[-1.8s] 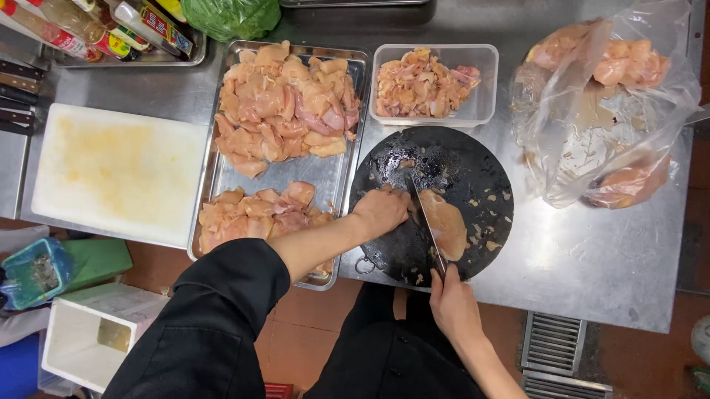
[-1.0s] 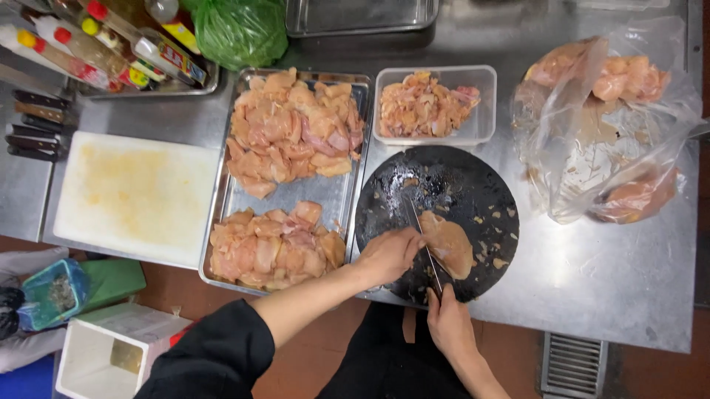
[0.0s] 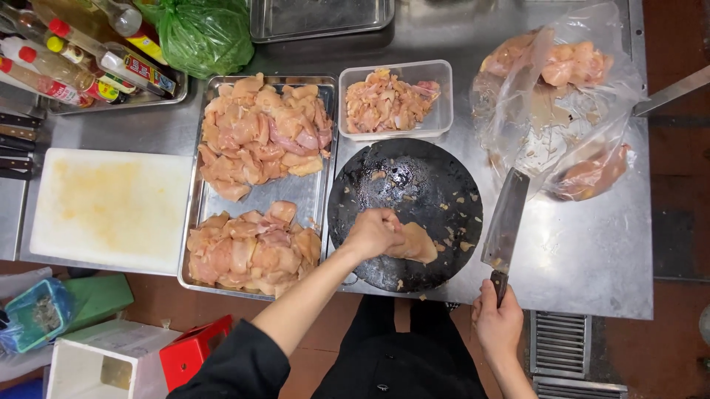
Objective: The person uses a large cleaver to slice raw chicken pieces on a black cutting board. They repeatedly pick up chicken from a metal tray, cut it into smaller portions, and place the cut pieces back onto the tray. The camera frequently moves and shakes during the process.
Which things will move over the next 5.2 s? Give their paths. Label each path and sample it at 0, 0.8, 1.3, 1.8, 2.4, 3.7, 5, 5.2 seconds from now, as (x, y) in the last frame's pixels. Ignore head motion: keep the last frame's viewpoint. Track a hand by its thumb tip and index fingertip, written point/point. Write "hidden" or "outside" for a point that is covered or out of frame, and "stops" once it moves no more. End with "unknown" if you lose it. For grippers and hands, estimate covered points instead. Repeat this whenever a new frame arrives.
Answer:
cleaver with dark handle: (505, 227) (449, 236) (433, 240) (444, 264) (447, 220) (515, 223) (441, 267) (436, 259)
pale raw chicken breast: (414, 243) (395, 235) stops
left hand: (400, 238)/(399, 234) (395, 271)/(413, 240) (415, 258)/(412, 242) (419, 253)/(415, 238) (417, 252)/(416, 241) (289, 167)/(284, 157) (410, 250)/(409, 241) (410, 249)/(410, 240)
right hand: (488, 282)/(482, 300) (464, 291)/(468, 299) (460, 282)/(471, 291) (480, 314)/(496, 320) (480, 259)/(479, 280) (534, 274)/(513, 291) (472, 314)/(488, 319) (466, 306)/(483, 314)

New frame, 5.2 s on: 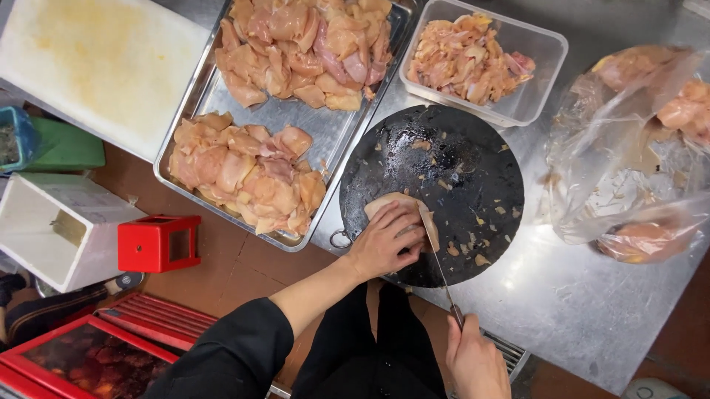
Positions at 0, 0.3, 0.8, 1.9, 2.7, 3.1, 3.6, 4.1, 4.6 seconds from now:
cleaver with dark handle: (437, 259) (424, 209) (438, 236) (420, 221) (433, 232) (418, 233) (414, 227) (412, 209) (517, 244)
pale raw chicken breast: (401, 215) (397, 216) (399, 221) (395, 213) (397, 222) (391, 216) (393, 211) (385, 215) (386, 224)
left hand: (420, 243)/(424, 234) (420, 243)/(426, 233) (413, 247)/(414, 238) (418, 244)/(422, 234) (407, 244)/(411, 235) (406, 245)/(409, 233) (406, 240)/(408, 231) (410, 242)/(406, 232) (459, 225)/(452, 208)
right hand: (450, 321)/(462, 334) (435, 253)/(443, 264) (445, 293)/(449, 301) (428, 274)/(442, 281) (443, 294)/(444, 304) (428, 292)/(438, 306) (422, 279)/(435, 290) (425, 257)/(431, 272) (514, 305)/(485, 320)

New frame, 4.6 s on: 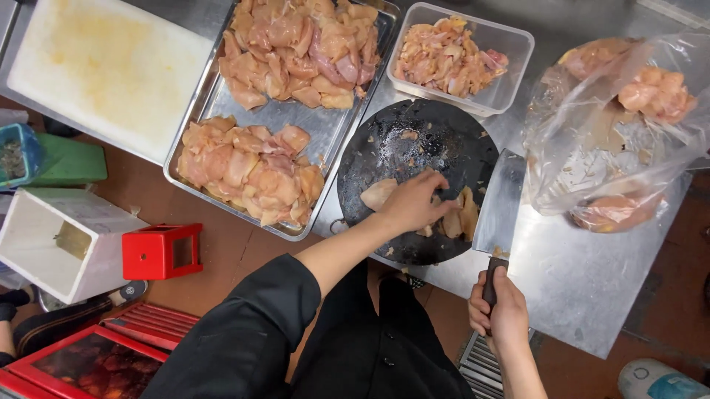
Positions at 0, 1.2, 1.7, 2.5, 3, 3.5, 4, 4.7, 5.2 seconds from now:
cleaver with dark handle: (499, 213) hidden (469, 213) (407, 214) (417, 235) (406, 210) (438, 211) (427, 212) (427, 217)
pale raw chicken breast: (380, 195) (380, 195) (380, 195) (386, 194) (386, 191) (386, 195) (386, 212) (365, 202) (391, 206)
bunch of raw chicken slices: (456, 216) outside hidden hidden hidden hidden hidden hidden hidden
long thin raw chicken slice: hidden hidden hidden hidden hidden hidden (415, 202) (438, 217) (437, 210)
left hand: (448, 201)/(441, 187) outside (369, 122)/(377, 121) (393, 212)/(396, 209) (393, 208)/(396, 204) (392, 210)/(395, 206) (383, 219)/(393, 209) (358, 207)/(366, 201) (384, 214)/(381, 198)

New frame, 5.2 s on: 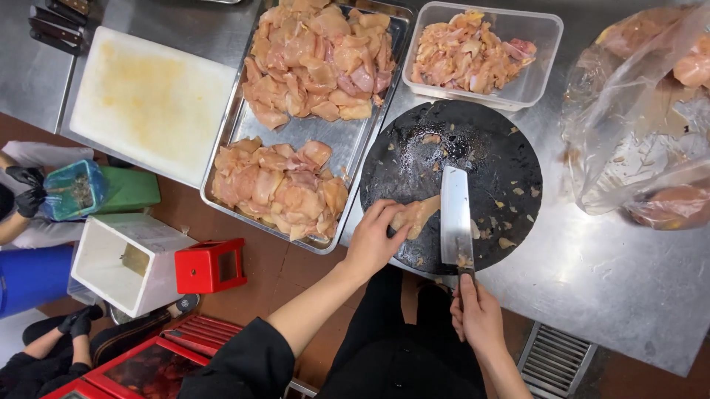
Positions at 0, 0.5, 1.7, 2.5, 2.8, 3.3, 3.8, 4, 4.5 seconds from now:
cleaver with dark handle: (456, 224) (429, 246) (426, 207) (416, 214) (419, 217) (425, 241) (422, 244) (416, 240) (405, 249)
pale raw chicken breast: (413, 216) (411, 218) (411, 206) (406, 203) (408, 206) (416, 219) (419, 218) (419, 209) (412, 206)
left hand: (409, 224)/(404, 208) (409, 216)/(407, 212) (407, 209)/(406, 202) (404, 210)/(405, 208) (402, 214)/(407, 206) (414, 226)/(422, 200) (415, 228)/(423, 200) (412, 227)/(420, 199) (394, 221)/(404, 194)
right hand: (466, 275)/(454, 299) (432, 295)/(425, 320) (426, 248)/(418, 277) (416, 258)/(411, 285) (425, 261)/(420, 288) (429, 290)/(422, 313) (422, 286)/(416, 309) (415, 278)/(408, 296) (398, 290)/(404, 307)

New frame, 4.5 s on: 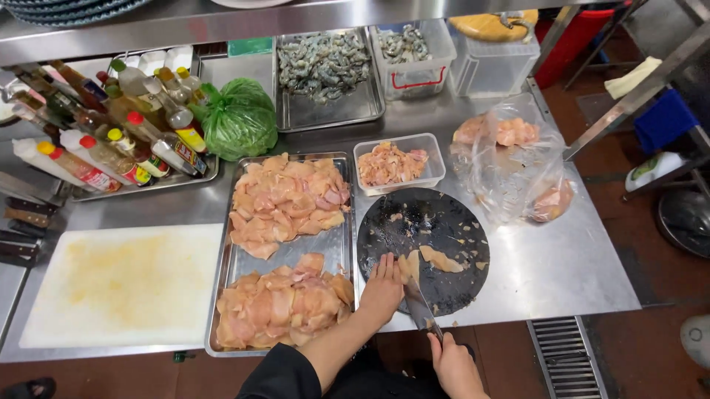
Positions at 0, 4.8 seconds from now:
left hand: (400, 284)/(397, 260) (546, 203)/(528, 200)

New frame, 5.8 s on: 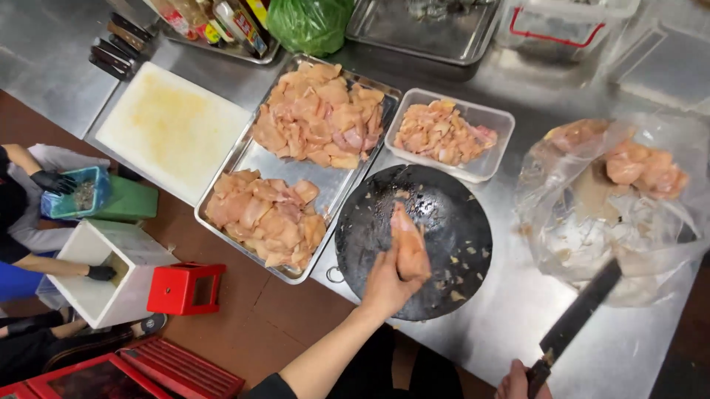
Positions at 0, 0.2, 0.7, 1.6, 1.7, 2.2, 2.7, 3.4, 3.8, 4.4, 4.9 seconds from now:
cleaver with dark handle: (577, 315) (490, 296) (438, 275) (394, 284) (394, 267) (387, 293) (381, 307) (387, 265) (455, 296) (476, 284) (422, 252)
pink raw chicken breast: (408, 243) (414, 244) (406, 258) (418, 261) (419, 260) (417, 258) (413, 262) (413, 263) (413, 263) (399, 248) (387, 236)
small chicken fat trimming: hidden hidden hidden (379, 261) (380, 260) (381, 260) (375, 261) (362, 161) hidden hidden hidden
left hand: (426, 279)/(396, 239) (381, 255)/(386, 237) (393, 252)/(392, 244) (378, 265)/(379, 260) (375, 262)/(377, 260) (377, 262)/(378, 257) (373, 260)/(374, 256) (371, 168)/(367, 139) (423, 145)/(424, 118) (386, 259)/(400, 252) (391, 245)/(382, 226)
right hand: (514, 356)/(517, 375) (458, 344)/(440, 358) (424, 329)/(409, 329) (383, 332)/(372, 347) (384, 310)/(373, 326) (374, 343)/(370, 358) (372, 354)/(367, 369) (379, 317)/(382, 327) (420, 341)/(409, 342) (439, 335)/(430, 337) (415, 309)/(412, 333)

